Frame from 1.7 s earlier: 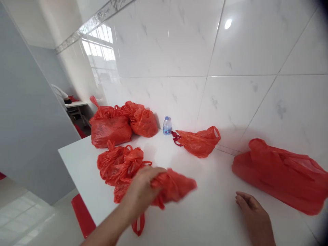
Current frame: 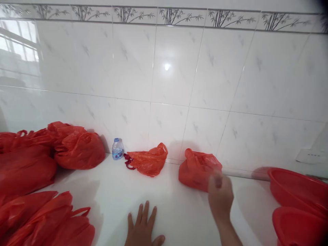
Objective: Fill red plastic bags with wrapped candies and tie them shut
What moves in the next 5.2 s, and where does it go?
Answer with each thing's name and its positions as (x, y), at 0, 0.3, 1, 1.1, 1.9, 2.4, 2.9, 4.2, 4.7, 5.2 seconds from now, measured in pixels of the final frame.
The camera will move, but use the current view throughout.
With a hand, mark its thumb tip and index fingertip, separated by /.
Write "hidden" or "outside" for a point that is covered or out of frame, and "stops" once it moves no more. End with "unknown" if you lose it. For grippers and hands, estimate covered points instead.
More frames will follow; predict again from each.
red plastic bag with loop handles: hidden hidden hidden (203, 161) (175, 223) (169, 216) (183, 245) outside (188, 242) outside
left hand: (164, 237)/(156, 209) (163, 234)/(156, 208) (162, 227)/(156, 208) (162, 228)/(155, 208) (168, 225)/(164, 200) (159, 214)/(158, 212) (183, 245)/(181, 224) (162, 217)/(164, 217) (149, 210)/(149, 208) outside/(172, 242)

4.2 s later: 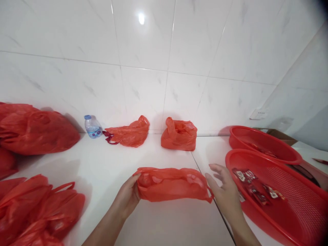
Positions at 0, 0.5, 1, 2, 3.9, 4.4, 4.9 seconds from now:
red plastic bag with loop handles: (173, 185) (166, 184) (166, 193) (163, 179) (167, 187) stops
handful of wrapped candies: (254, 186) (254, 186) (254, 186) (254, 186) hidden hidden (237, 175)
left hand: (143, 174)/(145, 174) (130, 172)/(130, 170) (151, 191)/(154, 187) (152, 179)/(151, 171) (145, 176)/(140, 167) (145, 177)/(141, 168) (142, 176)/(142, 170)
right hand: (207, 176)/(209, 168) (179, 189)/(178, 183) (183, 203)/(173, 183) (240, 181)/(244, 172) unknown

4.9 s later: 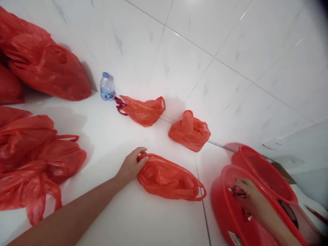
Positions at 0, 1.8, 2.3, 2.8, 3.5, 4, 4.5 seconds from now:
red plastic bag with loop handles: (168, 179) (168, 182) (166, 181) (165, 180) (157, 178) (163, 183) (166, 183)
handful of wrapped candies: (240, 193) (160, 174) stops
right hand: (233, 189)/(231, 186) (225, 229)/(224, 233) unknown

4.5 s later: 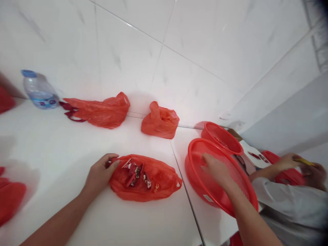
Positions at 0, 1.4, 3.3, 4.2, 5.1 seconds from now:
red plastic bag with loop handles: (145, 179) (153, 160) (139, 172) (141, 173) (141, 177)
left hand: (119, 161)/(118, 158) (122, 127)/(120, 124) unknown

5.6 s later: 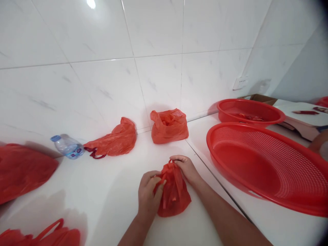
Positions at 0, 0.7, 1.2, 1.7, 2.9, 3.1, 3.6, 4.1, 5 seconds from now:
red plastic bag with loop handles: (173, 191) (174, 192) (178, 195) outside hidden hidden hidden hidden hidden
empty red plastic bag: hidden hidden hidden hidden hidden hidden (162, 124) (165, 130) (145, 128)
red bag stuffed with spare bags: (169, 126) (169, 126) (169, 126) (169, 126) (169, 126) (169, 126) (173, 127) (173, 132) (174, 132)
left hand: (161, 182)/(163, 184) (174, 201)/(161, 173) (172, 198)/(174, 179) outside (157, 149)/(161, 136) (170, 125)/(172, 117) (163, 129)/(162, 131) (167, 132)/(163, 133) (140, 126)/(140, 124)
right hand: (175, 161)/(170, 159) (173, 160)/(170, 157) (170, 168)/(169, 165) (170, 170)/(169, 168) (170, 166)/(167, 167) (173, 162)/(170, 160) (174, 159)/(175, 148) (171, 149)/(172, 136) (173, 148)/(174, 137)

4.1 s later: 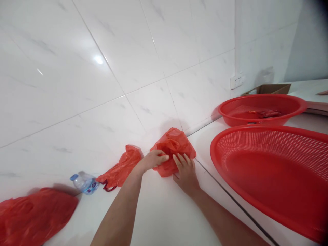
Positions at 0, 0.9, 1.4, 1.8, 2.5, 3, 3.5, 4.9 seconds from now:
empty red plastic bag: (164, 152) (140, 157) (151, 204) (156, 198) (158, 206) (160, 205) (156, 216) (186, 228)
left hand: (166, 154)/(163, 155) (133, 157)/(135, 154) (144, 210)/(146, 200) (135, 218)/(130, 218) (126, 220)/(122, 217) (134, 219)/(132, 216) (108, 214)/(112, 208) (176, 243)/(182, 238)
right hand: (176, 171)/(174, 156) (177, 169)/(175, 157) (173, 201)/(171, 190) (190, 185)/(192, 185) (192, 184)/(191, 180) (172, 212)/(162, 207) (173, 210)/(171, 221) (193, 229)/(178, 211)

